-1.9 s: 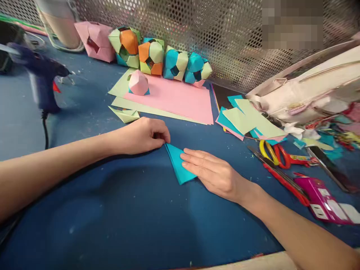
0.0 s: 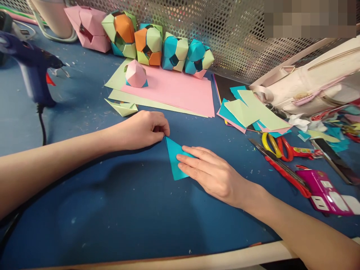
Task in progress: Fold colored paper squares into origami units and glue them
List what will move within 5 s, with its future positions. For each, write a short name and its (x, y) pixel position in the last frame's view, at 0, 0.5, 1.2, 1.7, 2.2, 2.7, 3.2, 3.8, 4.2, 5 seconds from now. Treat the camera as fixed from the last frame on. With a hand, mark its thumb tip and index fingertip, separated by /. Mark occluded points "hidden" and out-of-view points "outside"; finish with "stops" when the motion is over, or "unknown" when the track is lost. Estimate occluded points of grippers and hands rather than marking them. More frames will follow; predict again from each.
turquoise paper square: (178, 159) (179, 159) (181, 165) (180, 163) (179, 161) (178, 155) (184, 160) (183, 156) (186, 160) (186, 159)
left hand: (162, 134)/(166, 138) (164, 132)/(172, 137) (177, 151)/(175, 158) (177, 148)/(174, 157) (174, 164)/(176, 161) (185, 201)/(175, 196) (190, 202)/(183, 192) (196, 207)/(183, 191) (195, 208)/(184, 192) (195, 216)/(179, 192)
right hand: (190, 171)/(179, 169) (190, 172)/(178, 169) (193, 172)/(179, 168) (192, 168)/(179, 165) (190, 170)/(179, 166) (191, 172)/(178, 166) (211, 172)/(196, 151) (202, 209)/(186, 169) unknown

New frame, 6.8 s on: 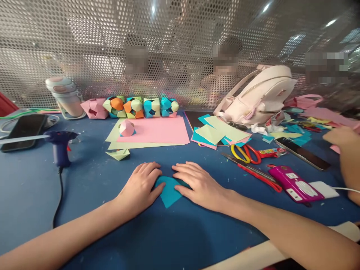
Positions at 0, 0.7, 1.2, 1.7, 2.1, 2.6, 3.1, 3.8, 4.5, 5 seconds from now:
turquoise paper square: (168, 190) (176, 168) (175, 177) (174, 174) (174, 178) (168, 184) (166, 182) (165, 184) (166, 183) (169, 184)
left hand: (162, 181)/(162, 178) (161, 169)/(157, 169) (163, 178)/(165, 173) (166, 170)/(169, 167) (162, 169)/(166, 172) (151, 167)/(164, 163) (156, 166)/(161, 161) (155, 166)/(162, 161) (163, 174)/(162, 161) (166, 174)/(163, 160)
right hand: (174, 188)/(171, 178) (182, 171)/(185, 180) (180, 174)/(194, 182) (182, 174)/(193, 178) (184, 171)/(181, 174) (187, 184)/(171, 182) (185, 186)/(169, 184) (182, 186)/(172, 185) (181, 188)/(171, 187) (182, 179)/(178, 176)

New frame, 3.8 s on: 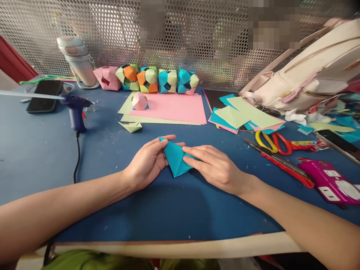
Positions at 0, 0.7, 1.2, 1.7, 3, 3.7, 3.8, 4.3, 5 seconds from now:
turquoise paper square: (177, 159) (177, 158) (181, 159) (181, 161) (191, 153) (192, 150) stops
left hand: (167, 140)/(175, 136) (176, 149)/(175, 136) (178, 149)/(176, 135) (179, 151)/(176, 136) (183, 170)/(187, 170) (176, 166)/(186, 163) (176, 165)/(186, 162) (175, 160)/(185, 158) (176, 161)/(186, 158)
right hand: (195, 163)/(184, 161) (194, 165)/(183, 163) (196, 156)/(191, 153) (193, 154)/(194, 163) (198, 149)/(200, 159) (199, 150)/(197, 140) (197, 155)/(192, 146) (197, 161)/(190, 156) (195, 164)/(190, 159)

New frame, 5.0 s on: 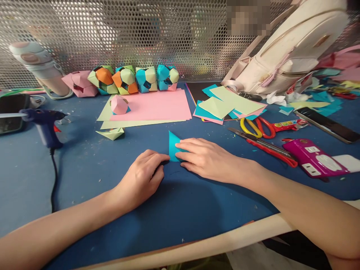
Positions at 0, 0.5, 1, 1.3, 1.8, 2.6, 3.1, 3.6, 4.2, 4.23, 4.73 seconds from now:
left hand: (161, 164)/(172, 159) (162, 166)/(173, 160) (167, 170)/(176, 167) (175, 174)/(179, 173) (176, 177)/(177, 174) (177, 180)/(175, 174) (178, 179)/(175, 175) (177, 177)/(175, 172) (157, 152)/(161, 141) (157, 152)/(161, 140) (160, 157)/(163, 143)
right hand: (182, 163)/(178, 159) (182, 163)/(178, 159) (183, 163)/(177, 159) (182, 162)/(172, 151) (175, 148)/(163, 139) (199, 178)/(183, 151) (169, 154)/(162, 139) (201, 166)/(192, 155) (174, 156)/(172, 135) (176, 154)/(172, 135) (185, 148)/(178, 143)

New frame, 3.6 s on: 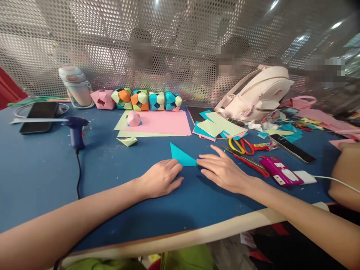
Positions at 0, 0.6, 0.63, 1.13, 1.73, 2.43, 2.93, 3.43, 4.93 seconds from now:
turquoise paper square: (182, 157) (177, 154) (177, 153) (179, 155) (183, 161) (178, 165) (178, 168) (174, 164) (177, 160)
left hand: (182, 178)/(179, 175) (167, 157)/(171, 148) (166, 157)/(171, 148) (168, 162)/(172, 150) (178, 162)/(170, 143) (168, 151)/(171, 152) (177, 166)/(175, 160) (172, 164)/(171, 160) (167, 165)/(172, 158)
right hand: (200, 171)/(193, 163) (178, 162)/(177, 145) (180, 161)/(177, 145) (188, 156)/(182, 152) (191, 160)/(184, 158) (186, 158)/(185, 165) (183, 159)/(187, 168) (179, 161)/(184, 166) (190, 135)/(186, 146)

